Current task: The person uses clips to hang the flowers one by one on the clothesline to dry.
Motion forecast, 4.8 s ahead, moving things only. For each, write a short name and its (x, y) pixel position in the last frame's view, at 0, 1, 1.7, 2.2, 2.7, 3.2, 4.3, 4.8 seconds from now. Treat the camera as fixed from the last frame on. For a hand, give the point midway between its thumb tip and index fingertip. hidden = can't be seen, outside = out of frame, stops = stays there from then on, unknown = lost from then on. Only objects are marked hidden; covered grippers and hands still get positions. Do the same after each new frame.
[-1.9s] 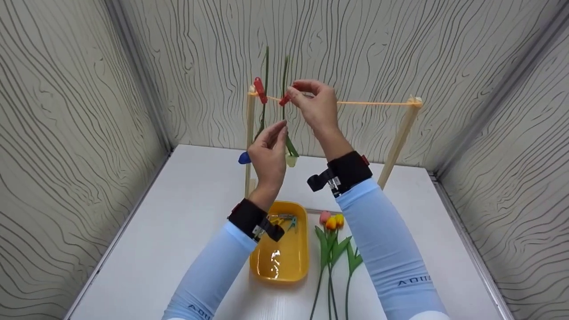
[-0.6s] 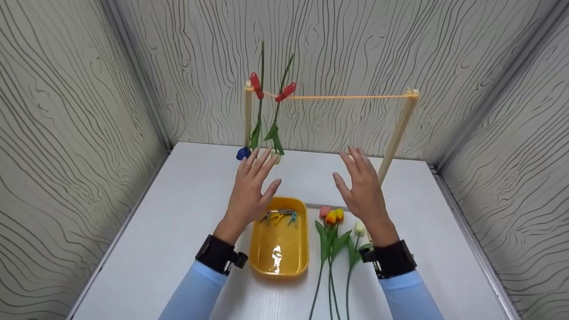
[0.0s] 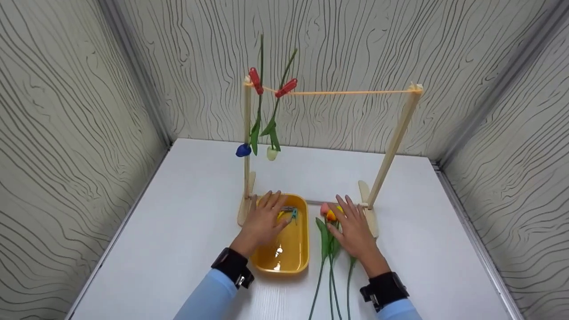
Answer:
yellow clothespin: hidden hidden (285, 226) (301, 221) (305, 214) (307, 205) (307, 202) (302, 208)
left hand: (296, 215) (288, 228) (287, 230) (303, 221) (311, 210) (316, 209) (315, 208) (308, 205)
right hand: (334, 221) (336, 230) (334, 233) (320, 224) (313, 224) (316, 220) (316, 218) (317, 225)

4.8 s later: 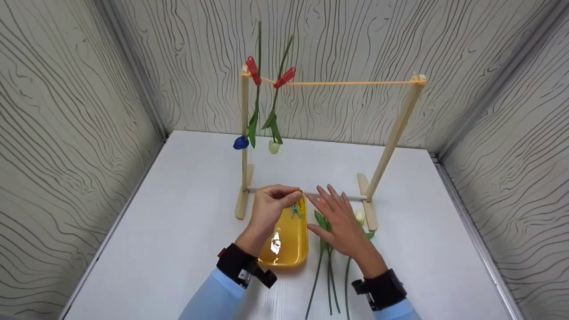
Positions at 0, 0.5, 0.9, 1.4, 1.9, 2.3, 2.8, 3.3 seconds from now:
yellow clothespin: (300, 202) (296, 200) (296, 202) (295, 202) (294, 200) (298, 196) (317, 140) (309, 80)
orange tulip: (329, 250) (329, 250) (329, 250) (334, 238) (336, 236) (344, 211) (337, 150) (314, 111)
left hand: (307, 198) (304, 195) (304, 197) (302, 197) (301, 196) (306, 192) (325, 133) (319, 71)
right hand: (316, 218) (330, 251) (339, 261) (337, 265) (336, 249) (342, 215) (338, 157) (319, 118)

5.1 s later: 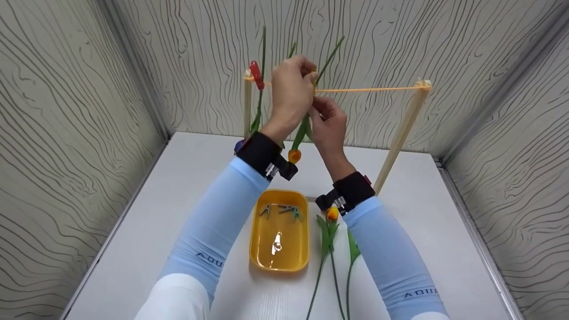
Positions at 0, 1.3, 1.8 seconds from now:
left hand: (323, 79) (324, 71) (309, 78)

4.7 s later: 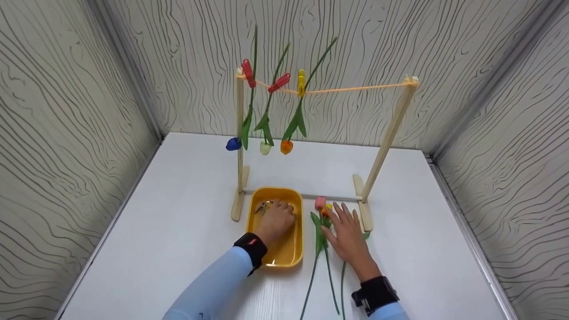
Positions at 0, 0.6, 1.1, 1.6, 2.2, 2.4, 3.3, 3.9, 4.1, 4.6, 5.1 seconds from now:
left hand: (294, 228) (297, 226) (310, 200) (314, 196) (317, 192) (317, 194) (312, 184) (303, 184) stops
right hand: (330, 225) (330, 222) (316, 203) (316, 205) (315, 205) (316, 204) (315, 198) (322, 249) (320, 267) (321, 268) (322, 256)

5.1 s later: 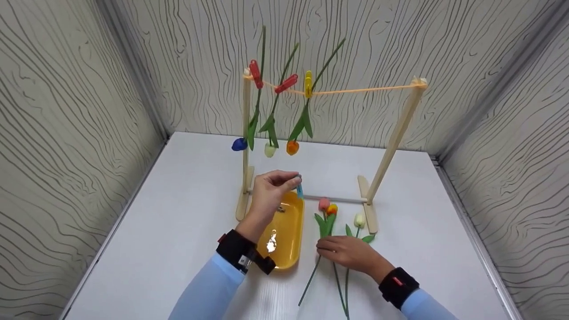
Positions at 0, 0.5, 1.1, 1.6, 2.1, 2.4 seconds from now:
light blue clothespin: (300, 189) (316, 155) (343, 94) (340, 85) stops
orange tulip: (325, 236) (349, 173) (347, 115) (340, 111) (335, 107) (334, 106)
left hand: (306, 184) (319, 150) (345, 88) (343, 80) stops
right hand: (327, 258) (353, 179) (351, 118) (346, 113) (341, 112) (340, 110)

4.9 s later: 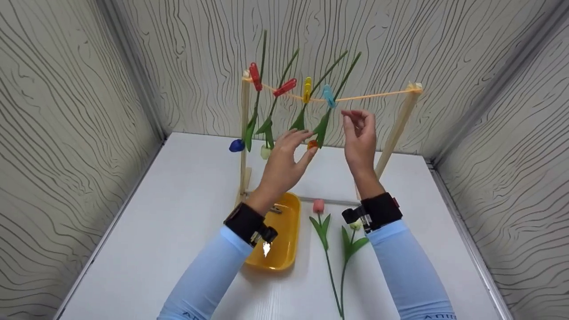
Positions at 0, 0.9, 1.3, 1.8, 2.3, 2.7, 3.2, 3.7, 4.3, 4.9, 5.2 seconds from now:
gray clothespin: (276, 209) (276, 209) (276, 209) (276, 209) (280, 213) (280, 214) (291, 213) (305, 208) stops
left hand: (320, 149) (284, 193) (283, 210) (285, 217) (282, 223) (288, 222) (299, 219) (311, 209) (319, 215) (316, 209) (313, 203)
right hand: (355, 123) (344, 191) (336, 201) (331, 211) (328, 217) (327, 220) (311, 218) (308, 223) (315, 222) (312, 221) (312, 216)

